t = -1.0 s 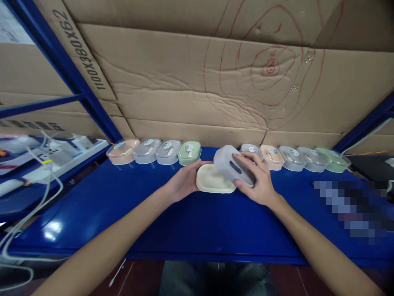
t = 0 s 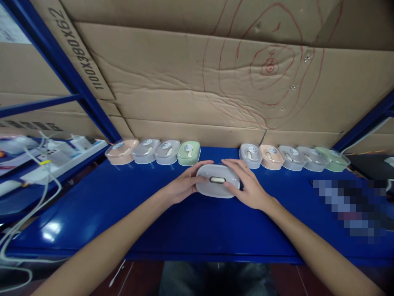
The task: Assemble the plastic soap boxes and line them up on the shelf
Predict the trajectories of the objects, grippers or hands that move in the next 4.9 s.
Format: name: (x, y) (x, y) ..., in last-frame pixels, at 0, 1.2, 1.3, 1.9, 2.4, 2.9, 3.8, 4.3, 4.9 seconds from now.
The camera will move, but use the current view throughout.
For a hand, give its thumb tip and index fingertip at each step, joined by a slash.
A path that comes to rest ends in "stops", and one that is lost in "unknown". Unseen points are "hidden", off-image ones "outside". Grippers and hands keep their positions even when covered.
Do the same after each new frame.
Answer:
gray soap box shell: (217, 181) (203, 167) (203, 168) (209, 177) (214, 185) (214, 185) (217, 182) (216, 184) (223, 168)
cream soap box tray: (217, 180) (203, 167) (203, 168) (210, 177) hidden hidden hidden hidden hidden
clear soap box lid: hidden (230, 176) (231, 176) (236, 161) (214, 180) (215, 181) (217, 177) (216, 179) (224, 164)
left hand: (211, 180)/(213, 165) (196, 166)/(196, 158) (197, 166)/(199, 160) (198, 160)/(207, 167) (207, 165)/(214, 169) (211, 174)/(214, 172) (208, 166)/(210, 165) (205, 167)/(204, 173) (203, 165)/(204, 167)
right hand: (224, 185)/(221, 162) (226, 188)/(224, 169) (227, 188)/(225, 170) (234, 167)/(235, 152) (213, 198)/(211, 170) (214, 201)/(211, 171) (222, 177)/(224, 166) (214, 204)/(210, 183) (225, 182)/(220, 165)

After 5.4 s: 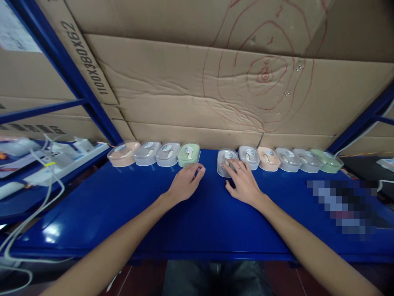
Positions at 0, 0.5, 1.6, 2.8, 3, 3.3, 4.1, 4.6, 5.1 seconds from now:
green soap box shell: (189, 155) (189, 155) (191, 156) (216, 188) (217, 189) (217, 187) (221, 207) (219, 204) (217, 202)
clear soap box lid: (189, 151) (189, 151) (191, 151) (216, 184) (217, 185) (219, 181) (224, 176) (220, 176) (205, 174)
left hand: (204, 168)/(205, 170) (205, 168)/(205, 171) (200, 172)/(196, 155) (214, 206)/(218, 168) (215, 206)/(217, 167) (215, 205)/(211, 157) (215, 227)/(226, 193) (213, 228)/(219, 193) (213, 226)/(213, 193)
right hand: (228, 179)/(221, 165) (223, 181)/(221, 167) (219, 186)/(216, 170) (218, 204)/(210, 175) (217, 204)/(210, 175) (216, 196)/(214, 172) (224, 186)/(221, 170) (226, 179)/(222, 171) (225, 176)/(219, 170)

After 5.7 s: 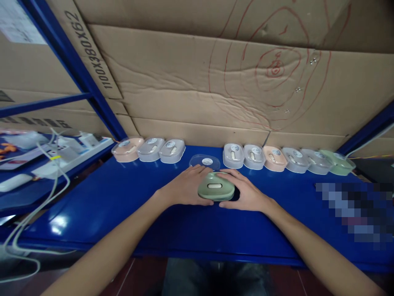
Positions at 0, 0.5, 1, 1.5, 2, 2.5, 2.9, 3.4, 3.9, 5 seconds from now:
green soap box shell: (216, 188) (218, 182) (219, 180) (220, 176) (215, 200) (210, 204) stops
cream soap box tray: (215, 187) (218, 182) (219, 181) (216, 186) (206, 173) stops
left hand: (214, 206)/(216, 179) (217, 199)/(215, 165) (212, 198)/(210, 163) (213, 200)/(211, 161) (199, 177)/(202, 163) (200, 176)/(202, 169) (199, 174)/(203, 172) (201, 175)/(207, 170) (202, 174)/(205, 163) (204, 180)/(206, 166)
right hand: (219, 208)/(214, 175) (221, 195)/(217, 175) (222, 190)/(218, 177) (227, 176)/(222, 173) (220, 215)/(215, 192) (219, 223)/(208, 191) (218, 221)/(212, 194) (220, 224)/(209, 189) (217, 221)/(210, 177) (217, 227)/(202, 191)

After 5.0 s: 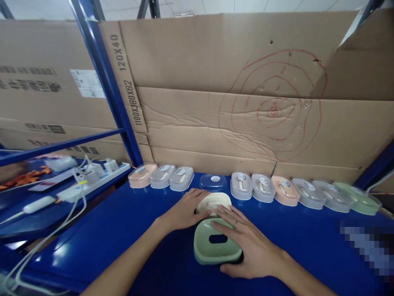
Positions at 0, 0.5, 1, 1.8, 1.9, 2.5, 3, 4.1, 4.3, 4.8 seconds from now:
green soap box shell: (217, 240) (229, 224) (226, 216) (222, 217) (224, 214) (237, 214) (238, 211) (239, 213) (233, 206) (217, 189)
cream soap box tray: (214, 204) (212, 203) (220, 216) (223, 215) (225, 211) (235, 211) (237, 209) hidden hidden hidden
clear soap box lid: (213, 182) (213, 182) (213, 182) (213, 182) (213, 182) (213, 181) (225, 196) (237, 208) (230, 202) (217, 184)
left hand: (211, 212)/(214, 196) (209, 221)/(214, 196) (219, 237)/(224, 196) (217, 212)/(219, 200) (216, 199)/(218, 197) (217, 191)/(215, 175) (231, 210)/(225, 179) (230, 199)/(232, 198) (222, 199)/(224, 191) (213, 183)/(204, 183)
right hand: (225, 275)/(210, 225) (230, 248)/(224, 213) (227, 238)/(224, 206) (231, 213)/(229, 208) (233, 211)/(231, 208) (245, 194)/(241, 202) (250, 190)/(244, 203) (244, 199)/(241, 200) (247, 194)/(239, 202) (244, 196)/(235, 205)

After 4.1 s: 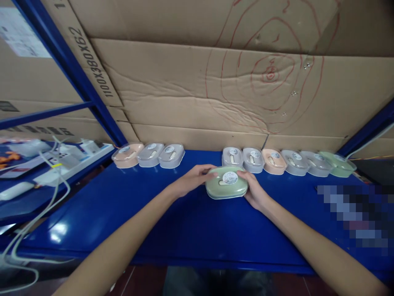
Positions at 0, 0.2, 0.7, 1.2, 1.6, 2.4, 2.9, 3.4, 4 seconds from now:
green soap box shell: (227, 184) (220, 178) (206, 164) (206, 164) (211, 161) (210, 158) stops
clear soap box lid: (227, 180) (219, 175) (207, 160) (206, 160) (211, 157) stops
gray soap box shell: (172, 156) (172, 156) (172, 156) (172, 156) (172, 156) (175, 155) (185, 167) (221, 180) (224, 188)
clear soap box lid: (172, 152) (172, 152) (172, 152) (172, 152) (172, 152) (174, 151) (185, 163) (221, 176) (223, 184)
left hand: (220, 173)/(223, 172) (212, 173)/(214, 165) (204, 159)/(194, 160) (200, 164)/(200, 161) (211, 175)/(214, 163) (188, 163)/(180, 155) (193, 172)/(184, 156) (219, 197)/(231, 167) (222, 209)/(229, 171)
right hand: (234, 172)/(231, 173) (236, 167)/(229, 175) (233, 169)/(225, 178) (232, 169)/(224, 180) (232, 170)/(223, 181) (230, 171)/(223, 182) (230, 172)/(223, 182) (242, 165)/(225, 171) (226, 208)/(223, 173)

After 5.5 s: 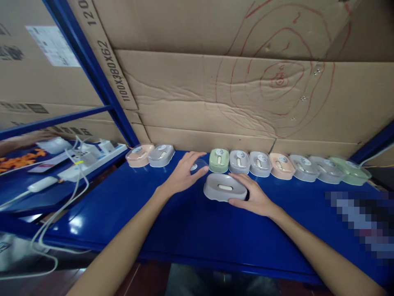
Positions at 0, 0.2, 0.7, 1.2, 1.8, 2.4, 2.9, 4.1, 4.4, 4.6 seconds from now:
gray soap box shell: (225, 188) (230, 182) (230, 183) (235, 174) (234, 205) (224, 214) (224, 214) (224, 214) (227, 214) (227, 214)
cream soap box tray: (225, 187) (225, 188) (226, 190) (226, 192) (216, 184) (218, 186) (218, 186) (220, 184) (221, 181) (222, 180)
left hand: (209, 168)/(209, 156) (227, 195)/(225, 163) (226, 191)/(224, 165) (225, 205)/(224, 166) (215, 194)/(218, 178) (199, 167)/(200, 163) (196, 169)/(199, 170) (227, 203)/(225, 191) (229, 244)/(235, 203) (225, 241)/(237, 200)
right hand: (228, 203)/(226, 175) (233, 190)/(231, 170) (233, 190)/(229, 172) (240, 180)/(236, 169) (241, 219)/(231, 185) (231, 198)/(229, 189) (239, 186)/(245, 194) (236, 192)/(229, 189) (237, 191)/(232, 188) (238, 190)/(234, 188)

